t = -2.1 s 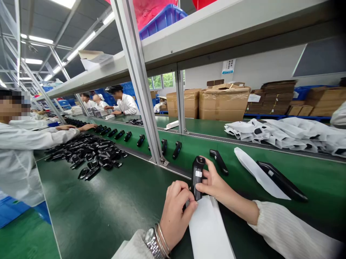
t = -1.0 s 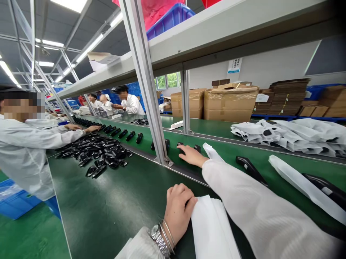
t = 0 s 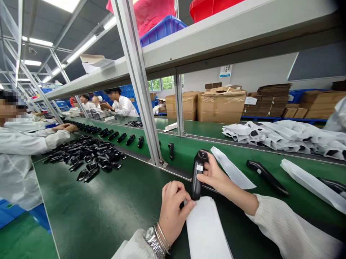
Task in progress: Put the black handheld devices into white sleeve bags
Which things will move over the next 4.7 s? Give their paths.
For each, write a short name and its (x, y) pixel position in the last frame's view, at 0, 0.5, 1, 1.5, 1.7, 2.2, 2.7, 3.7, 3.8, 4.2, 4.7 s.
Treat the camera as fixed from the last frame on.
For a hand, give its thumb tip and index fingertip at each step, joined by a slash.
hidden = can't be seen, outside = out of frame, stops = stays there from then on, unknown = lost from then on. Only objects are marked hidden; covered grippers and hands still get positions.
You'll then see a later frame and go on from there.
white sleeve bag: (207, 229) (201, 226) (207, 158) (230, 166) stops
black handheld device: hidden (167, 150) (167, 150) (167, 150) (167, 150) (167, 150) (167, 150) (204, 156) (205, 159) (205, 170) hidden
left hand: (191, 201)/(190, 205) (181, 189)/(182, 195) (184, 189)/(185, 197) (184, 190)/(183, 199) (184, 192)/(184, 199) (181, 200)/(185, 202) (186, 202)/(186, 199) (185, 201)/(185, 204) (186, 197)/(186, 204) (189, 197)/(191, 203) (185, 190)/(185, 196)
right hand: (196, 175)/(200, 154) (188, 192)/(195, 195) (201, 144)/(198, 142) (199, 182)/(196, 185) (199, 183)/(196, 189) (199, 186)/(196, 191) (201, 183)/(196, 187) (201, 158)/(204, 149) (202, 157)/(204, 150) (200, 169)/(205, 150) (187, 197)/(188, 204)

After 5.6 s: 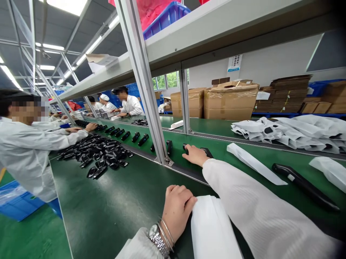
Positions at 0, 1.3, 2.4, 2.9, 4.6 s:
black handheld device: (186, 150) (204, 180) hidden hidden hidden
white sleeve bag: (212, 229) (217, 237) (222, 231) (245, 166) (294, 181)
white sleeve bag: hidden hidden hidden (216, 235) (192, 242)
left hand: (194, 196)/(193, 206) (198, 198)/(199, 204) (193, 206)/(190, 207) (196, 200)/(197, 208) (193, 197)/(194, 204)
right hand: (184, 154)/(186, 149) (201, 186)/(202, 163) (216, 184)/(216, 192) (229, 136)/(230, 139) unknown

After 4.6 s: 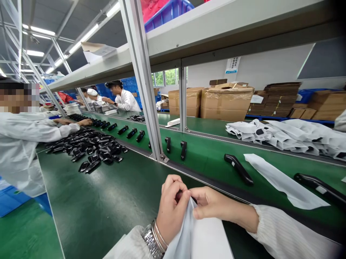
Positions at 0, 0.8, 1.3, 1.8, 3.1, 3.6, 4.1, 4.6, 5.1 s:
white sleeve bag: (184, 232) (228, 168) (239, 166) (239, 166) hidden hidden hidden hidden hidden
black handheld device: (168, 145) (168, 145) (177, 149) hidden hidden hidden hidden hidden hidden
white sleeve bag: hidden (206, 224) (199, 216) (202, 224) (183, 174) stops
black handheld device: hidden hidden hidden hidden (151, 152) (151, 152) (151, 152) (151, 152) (192, 151)
left hand: (187, 191)/(187, 198) (192, 197)/(190, 199) (189, 193)/(191, 199) (193, 197)/(191, 200) (193, 207)/(188, 209) (193, 206)/(186, 208) (194, 206)/(187, 206) (190, 201)/(189, 205) (192, 194)/(193, 200)

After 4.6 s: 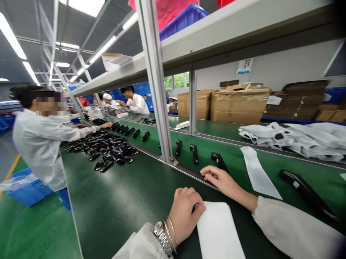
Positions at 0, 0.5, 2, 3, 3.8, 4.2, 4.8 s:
white sleeve bag: (219, 230) (224, 232) (336, 196) stops
black handheld device: hidden hidden (184, 147) (213, 178) hidden hidden hidden
white sleeve bag: hidden hidden (216, 227) (226, 229) (221, 153) outside outside
left hand: (202, 206)/(201, 210) (205, 199)/(206, 205) (200, 198)/(200, 206) (207, 205)/(208, 208) (198, 193)/(198, 197) (210, 216)/(204, 203) (211, 218)/(206, 208)
right hand: (206, 173)/(201, 173) (204, 158)/(203, 148) (200, 151)/(196, 143) (214, 184)/(215, 157) (217, 135)/(218, 137) (220, 180)/(214, 179) (217, 191)/(212, 197)

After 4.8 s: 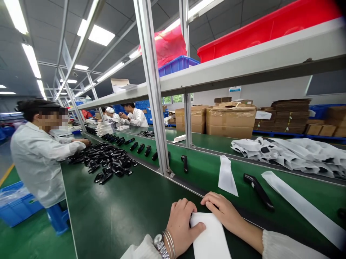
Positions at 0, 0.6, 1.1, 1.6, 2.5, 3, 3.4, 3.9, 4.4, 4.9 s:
black handheld device: hidden (170, 167) (170, 167) (170, 167) (195, 165) (208, 173) (210, 177) (207, 185) hidden hidden
white sleeve bag: hidden hidden hidden (209, 242) (202, 230) (207, 237) (207, 237) (210, 234) (210, 217) (277, 191)
left hand: (201, 226)/(197, 217) (205, 234)/(197, 221) (202, 230)/(196, 219) (199, 225)/(197, 219) (193, 203)/(195, 211) (196, 213)/(195, 212) (193, 206)/(191, 212) (199, 210)/(199, 215) (189, 197)/(188, 203) (193, 206)/(193, 215)
right hand: (207, 200)/(203, 207) (206, 211)/(203, 218) (205, 212)/(202, 217) (206, 206)/(203, 213) (196, 170)/(199, 163) (211, 176)/(211, 167) (211, 181)/(215, 168) (206, 189)/(213, 169) (204, 192)/(205, 197) (214, 167)/(213, 163)

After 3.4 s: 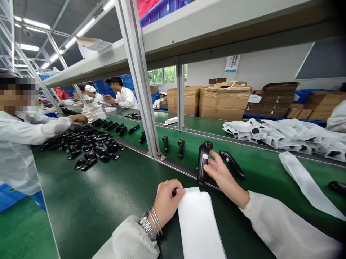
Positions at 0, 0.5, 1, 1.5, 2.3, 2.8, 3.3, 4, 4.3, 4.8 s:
black handheld device: (203, 161) (200, 171) hidden hidden hidden hidden hidden hidden hidden hidden
white sleeve bag: (197, 224) (202, 226) (205, 214) (306, 181) stops
black handheld device: (165, 143) (165, 143) (165, 143) (165, 143) (197, 170) hidden hidden hidden hidden hidden
white sleeve bag: hidden hidden hidden (199, 223) (200, 223) (194, 221) (213, 157) (229, 160) stops
black handheld device: hidden hidden hidden hidden (168, 144) (168, 144) (168, 144) (189, 158) (195, 171) hidden
left hand: (182, 190)/(181, 196) (189, 195)/(189, 199) (178, 182)/(178, 188) (183, 190)/(182, 199) (187, 195)/(186, 198) (179, 183)/(178, 189) (182, 189)/(180, 198) (186, 194)/(184, 197) (188, 197)/(187, 200) (176, 183)/(178, 188)
right hand: (203, 164)/(207, 151) (198, 173)/(206, 152) (196, 177)/(196, 182) (205, 150)/(205, 145) (195, 174)/(203, 150) (188, 190)/(191, 195) (200, 139)/(199, 137) (190, 161)/(196, 145) (195, 176)/(203, 151) (188, 182)/(195, 188)

